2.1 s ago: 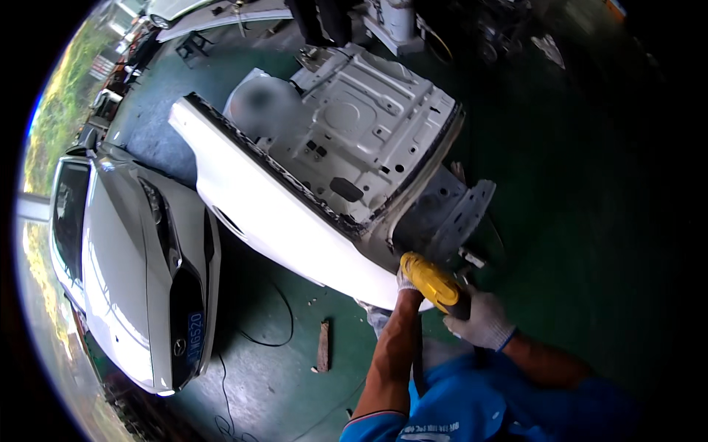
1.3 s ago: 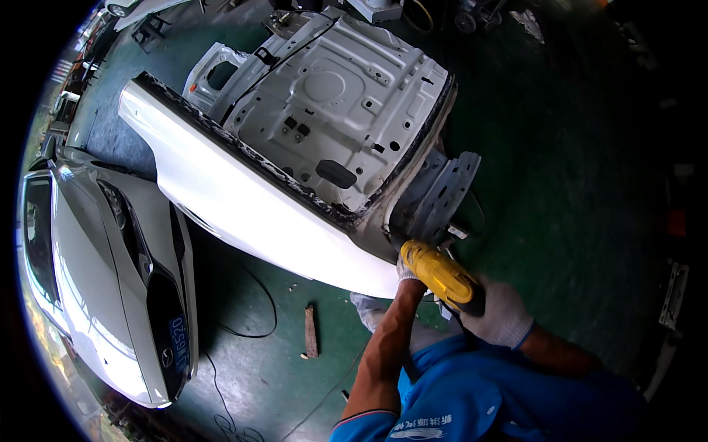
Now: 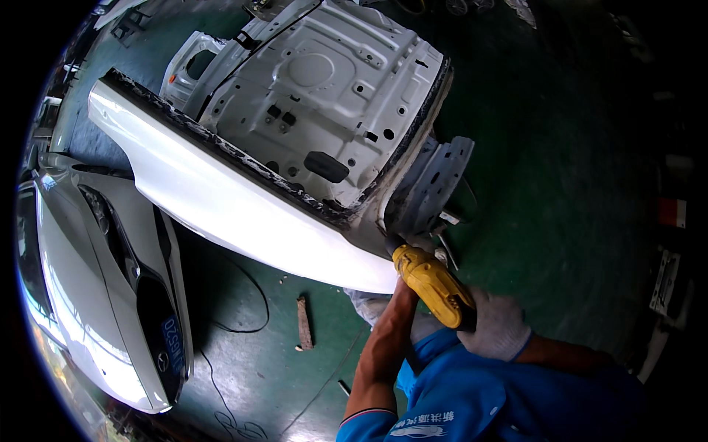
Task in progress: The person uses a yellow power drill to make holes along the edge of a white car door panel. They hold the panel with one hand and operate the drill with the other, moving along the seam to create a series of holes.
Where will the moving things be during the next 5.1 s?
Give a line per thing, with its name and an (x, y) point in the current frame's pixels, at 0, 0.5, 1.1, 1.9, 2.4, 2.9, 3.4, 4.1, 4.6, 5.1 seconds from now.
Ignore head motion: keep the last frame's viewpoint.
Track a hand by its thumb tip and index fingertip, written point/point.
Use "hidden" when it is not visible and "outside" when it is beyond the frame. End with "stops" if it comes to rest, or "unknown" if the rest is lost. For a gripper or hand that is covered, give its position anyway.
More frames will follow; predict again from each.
yellow power drill: (433, 286) (439, 279) (438, 281) (439, 279) (451, 268) (459, 261) (471, 263) (447, 266) (443, 269) (438, 273)
right hand: (461, 326)/(469, 287) (461, 317)/(466, 287) (456, 322)/(461, 293) (461, 317)/(464, 287) (467, 313)/(460, 294) (476, 299)/(460, 285) (489, 310)/(479, 286) (467, 313)/(462, 284) stops

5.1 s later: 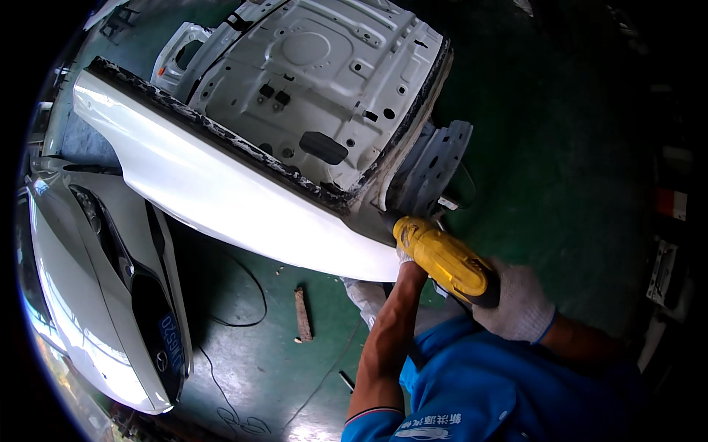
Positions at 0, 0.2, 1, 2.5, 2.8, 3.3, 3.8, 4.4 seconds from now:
yellow power drill: (445, 260) (445, 259) (452, 255) (445, 259) (456, 253) (435, 268) (482, 248) (462, 259)
left hand: (435, 237)/(434, 228) (436, 239)/(435, 227) (436, 239)/(429, 230) (433, 238)/(430, 228) (438, 234)/(433, 225) (430, 237)/(426, 227) (430, 220)/(426, 208) (410, 217)/(404, 207)
right hand: (474, 301)/(480, 269) (474, 300)/(480, 268) (470, 304)/(466, 280) (468, 303)/(472, 272) (470, 302)/(462, 286) (466, 304)/(471, 273) (500, 299)/(489, 270) (482, 307)/(476, 282)

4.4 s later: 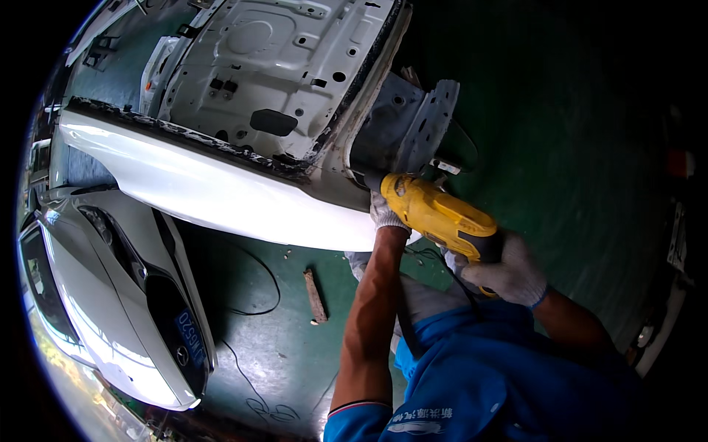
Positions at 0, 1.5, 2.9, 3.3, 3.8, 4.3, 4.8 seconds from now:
yellow power drill: (437, 218) (511, 222) (423, 206) (415, 205) (441, 210) (424, 226) (455, 214)
left hand: (398, 183)/(392, 174) (410, 193)/(403, 177) (399, 176)/(401, 172) (402, 179)/(400, 172) (408, 187)/(395, 171) (385, 202)/(380, 193) (373, 205)/(367, 182)
right hand: (465, 272)/(457, 243) (522, 276)/(512, 252) (453, 256)/(448, 219) (458, 245)/(453, 207) (471, 262)/(457, 232) (451, 272)/(437, 247) (489, 237)/(460, 234)

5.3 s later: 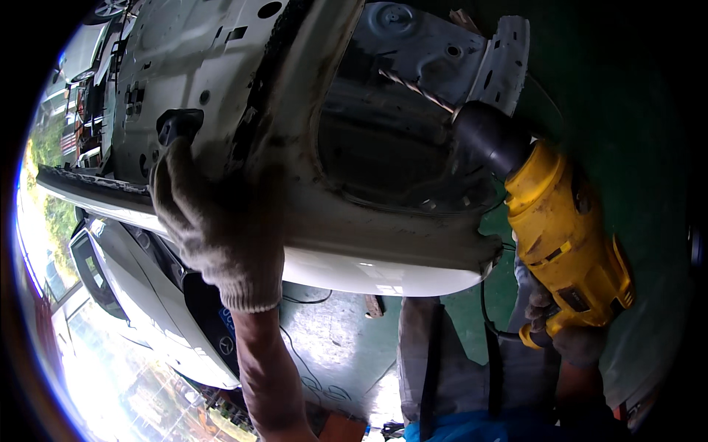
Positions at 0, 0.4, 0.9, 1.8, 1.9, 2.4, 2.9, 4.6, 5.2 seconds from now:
yellow power drill: (562, 232) (516, 252) (484, 252) (496, 245) (495, 247) (477, 273) (475, 276) (477, 263) (479, 268)
left hand: (262, 163)/(180, 142) (419, 251)/(404, 221) (444, 230)/(430, 203) (436, 215)/(427, 192) (446, 221)/(436, 197) (421, 235)/(433, 212) (433, 232)/(432, 210) (397, 199)/(418, 192) (438, 218)/(431, 199)
right hand: (590, 287)/(549, 273) (558, 309)/(530, 293) (536, 331)/(535, 283) (522, 329)/(523, 297) (523, 327)/(520, 298) (498, 333)/(517, 293) (511, 347)/(519, 301) (508, 352)/(497, 307) (522, 345)/(516, 302)

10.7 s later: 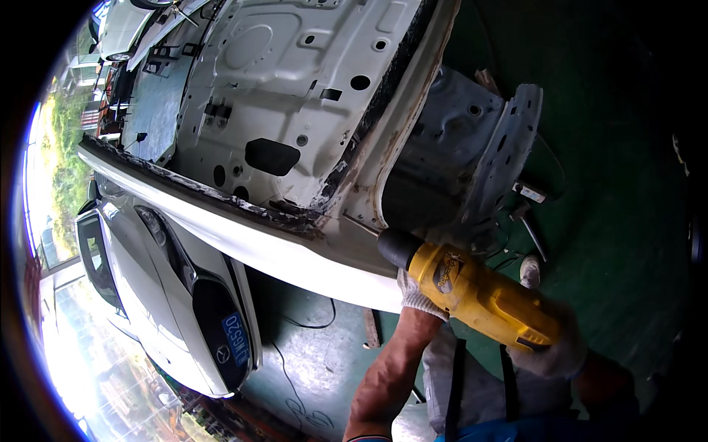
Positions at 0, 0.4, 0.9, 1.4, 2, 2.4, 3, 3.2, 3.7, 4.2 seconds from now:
yellow power drill: (479, 296) (478, 294) (472, 297) (473, 298) (464, 303) (506, 292) (550, 275) (551, 273) (568, 271) (580, 276)
left hand: (463, 267)/(456, 251) (461, 268)/(455, 253) (457, 265)/(452, 253) (461, 264)/(453, 253) (461, 252)/(457, 238) (462, 237)/(455, 230) (410, 253)/(363, 207) (372, 233)/(316, 193) (412, 253)/(373, 213) (508, 334)/(511, 309)
right hand: (510, 353)/(507, 312) (505, 348)/(504, 318) (490, 357)/(489, 325) (492, 368)/(478, 309) (478, 362)/(480, 324) (517, 353)/(512, 300) (552, 345)/(540, 297) (552, 341)/(541, 300) (566, 336)/(563, 297) (579, 330)/(576, 297)

